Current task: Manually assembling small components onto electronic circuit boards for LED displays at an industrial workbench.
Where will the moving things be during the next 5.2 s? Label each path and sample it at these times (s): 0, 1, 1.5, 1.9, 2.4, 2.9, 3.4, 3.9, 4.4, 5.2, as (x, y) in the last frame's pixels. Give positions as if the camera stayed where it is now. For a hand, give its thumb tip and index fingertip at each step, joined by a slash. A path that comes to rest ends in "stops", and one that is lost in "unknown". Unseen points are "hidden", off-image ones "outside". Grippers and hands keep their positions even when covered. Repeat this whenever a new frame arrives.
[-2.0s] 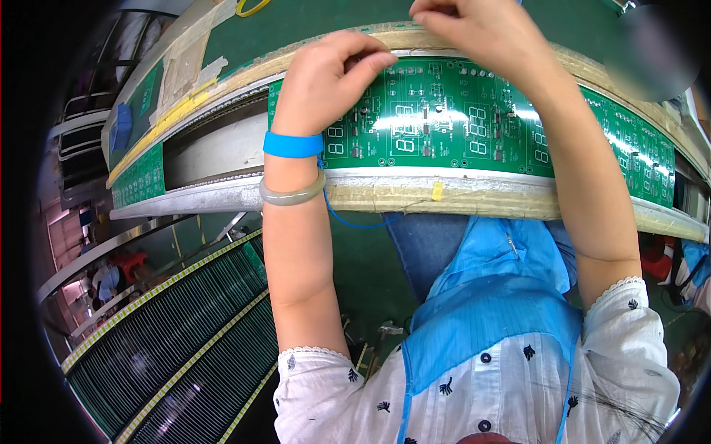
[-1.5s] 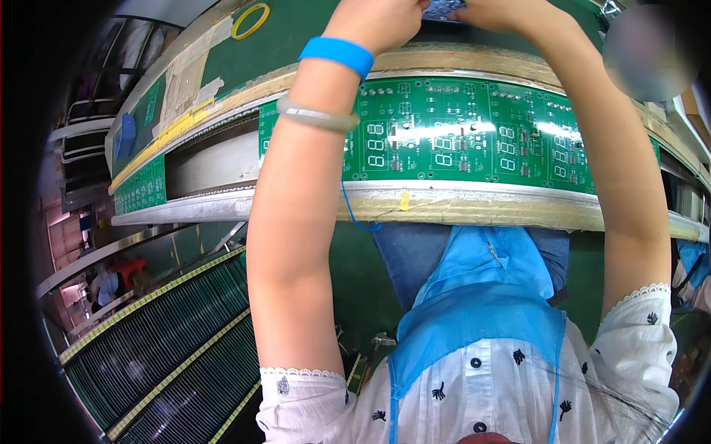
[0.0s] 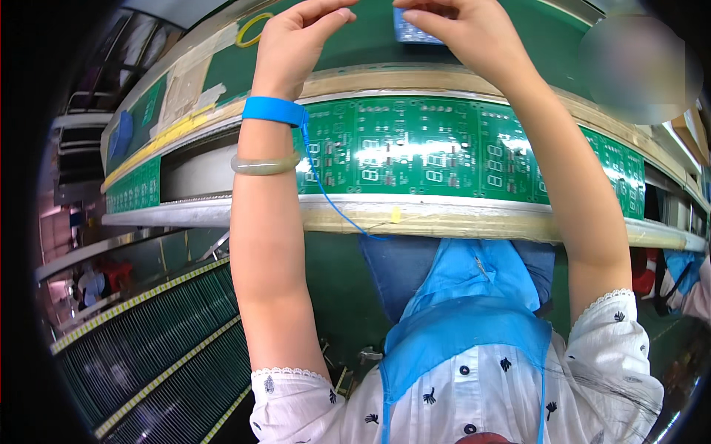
small clear LED: (354, 16) (278, 69) (302, 84) (307, 87) (312, 91) (329, 109) (327, 109) (325, 110) (322, 111) hidden
left hand: (348, 15)/(352, 7) (268, 77)/(271, 67) (293, 89)/(298, 85) (299, 93)/(304, 88) (303, 94)/(307, 90) (322, 109)/(323, 101) (320, 109)/(321, 102) (317, 109)/(318, 103) (315, 111)/(316, 105) (357, 52)/(358, 42)
right hand: (408, 16)/(397, 11) (320, 95)/(320, 88) (340, 102)/(339, 96) (337, 104)/(336, 97) (335, 107)/(335, 100) (363, 73)/(368, 62) (376, 65)/(382, 53) (395, 43)/(403, 39) (440, 16)/(449, 18) (442, 26)/(437, 27)

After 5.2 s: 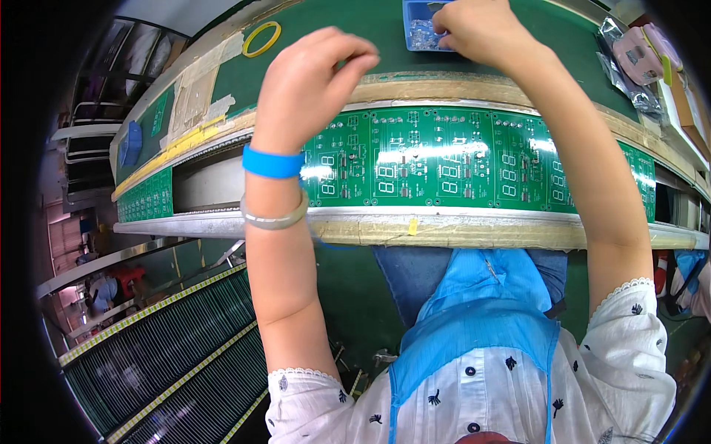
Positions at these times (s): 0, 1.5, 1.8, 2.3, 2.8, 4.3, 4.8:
small clear LED: hidden hidden hidden (443, 12) (454, 30) (418, 65) (350, 90)
left hand: (369, 63)/(369, 53) (268, 68)/(268, 63) (264, 100)/(266, 91) (314, 123)/(314, 116) (313, 123)/(314, 117) (315, 126)/(318, 120) (320, 125)/(322, 120)
right hand: (452, 33)/(446, 33) (445, 35)/(441, 32) (444, 12)/(433, 9) (443, 3)/(441, 5) (460, 25)/(447, 20) (424, 66)/(410, 56) (357, 89)/(352, 81)

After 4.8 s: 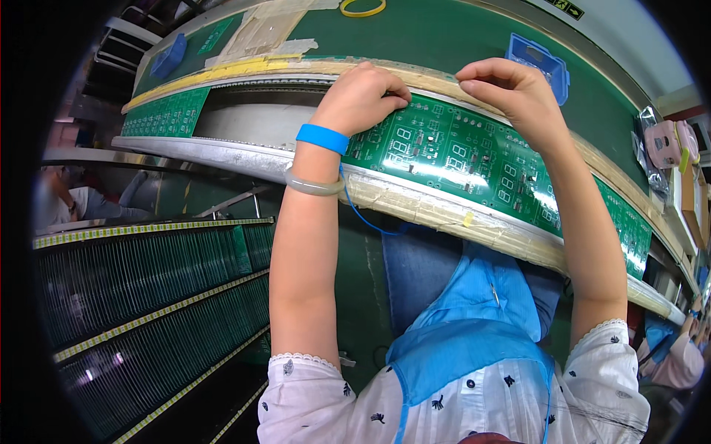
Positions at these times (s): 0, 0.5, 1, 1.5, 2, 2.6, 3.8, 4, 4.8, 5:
small clear LED: (457, 81) (415, 94) hidden hidden hidden hidden hidden hidden hidden hidden
left hand: (402, 100)/(403, 97) (400, 94)/(404, 91) (385, 73)/(391, 72) (386, 73)/(391, 71) (387, 74)/(388, 71) (388, 73)/(388, 69) (379, 76)/(379, 70) (379, 76)/(377, 70) (363, 73)/(361, 70) (329, 81)/(323, 85)
right hand: (466, 82)/(459, 75) (425, 96)/(413, 84) (426, 97)/(413, 83) (425, 96)/(413, 85) (426, 94)/(415, 78) (426, 94)/(417, 77) (420, 95)/(410, 90) (421, 95)/(405, 92) (445, 72)/(442, 67) (496, 69)/(494, 65)

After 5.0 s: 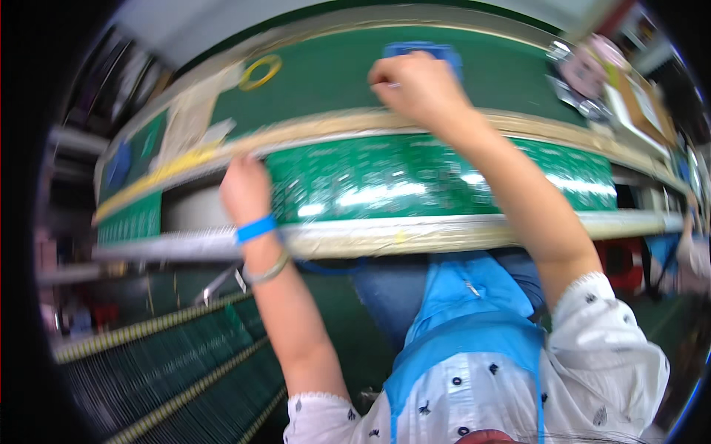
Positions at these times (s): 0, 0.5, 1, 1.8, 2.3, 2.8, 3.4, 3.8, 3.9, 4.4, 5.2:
small clear LED: hidden hidden hidden hidden (429, 56) (416, 71) (343, 117) (322, 142) (321, 144) (321, 146) hidden
small clear LED: hidden hidden hidden hidden (372, 50) (303, 84) (305, 131) stops
left hand: (251, 156)/(248, 159) (261, 157)/(255, 153) (328, 98)/(318, 91) (397, 69)/(399, 70) (368, 55)/(367, 48) (300, 87)/(299, 81) (301, 135)/(301, 129) stops
right hand: (380, 86)/(379, 82) (391, 79)/(389, 73) (410, 73)/(407, 71) (425, 66)/(414, 69) (436, 57)/(427, 52) (425, 70)/(413, 63) (350, 119)/(340, 112) (330, 140)/(317, 132) (329, 141)/(317, 133) (328, 141)/(314, 132) (325, 142)/(309, 131)

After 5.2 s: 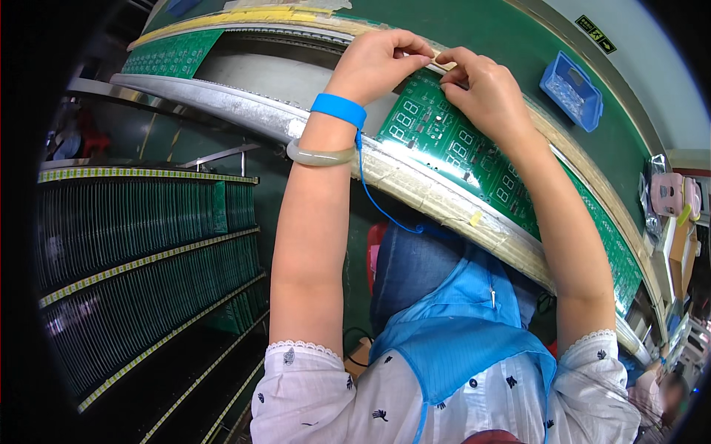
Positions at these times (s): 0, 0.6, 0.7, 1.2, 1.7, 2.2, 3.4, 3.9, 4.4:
small clear LED: (432, 59) (430, 81) stops
left hand: (428, 62)/(429, 55) (423, 81)/(426, 75) stops
right hand: (450, 84)/(441, 62) (466, 73)/(461, 43) (472, 68)/(470, 41) (500, 59)/(501, 40) (570, 79)/(574, 63) (582, 93)/(585, 77) (596, 100)/(598, 86) unknown

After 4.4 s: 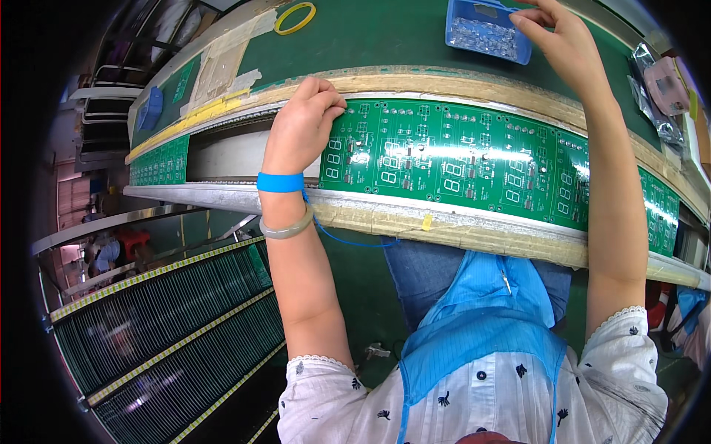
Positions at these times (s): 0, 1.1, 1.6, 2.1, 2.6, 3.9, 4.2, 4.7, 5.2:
small clear LED: hidden hidden hidden (495, 1) (425, 17) (326, 89) (328, 86) (316, 89) (314, 90)
small clear LED: hidden hidden hidden outside outside (345, 103) (343, 105) (351, 102) (348, 102)
left hand: (339, 108)/(339, 104) (342, 82)/(342, 76) (466, 33)/(468, 30) (500, 3)/(501, 8) (410, 18)/(421, 16) (318, 95)/(322, 87) (321, 91)/(324, 85) (308, 93)/(314, 89) (306, 93)/(312, 89)

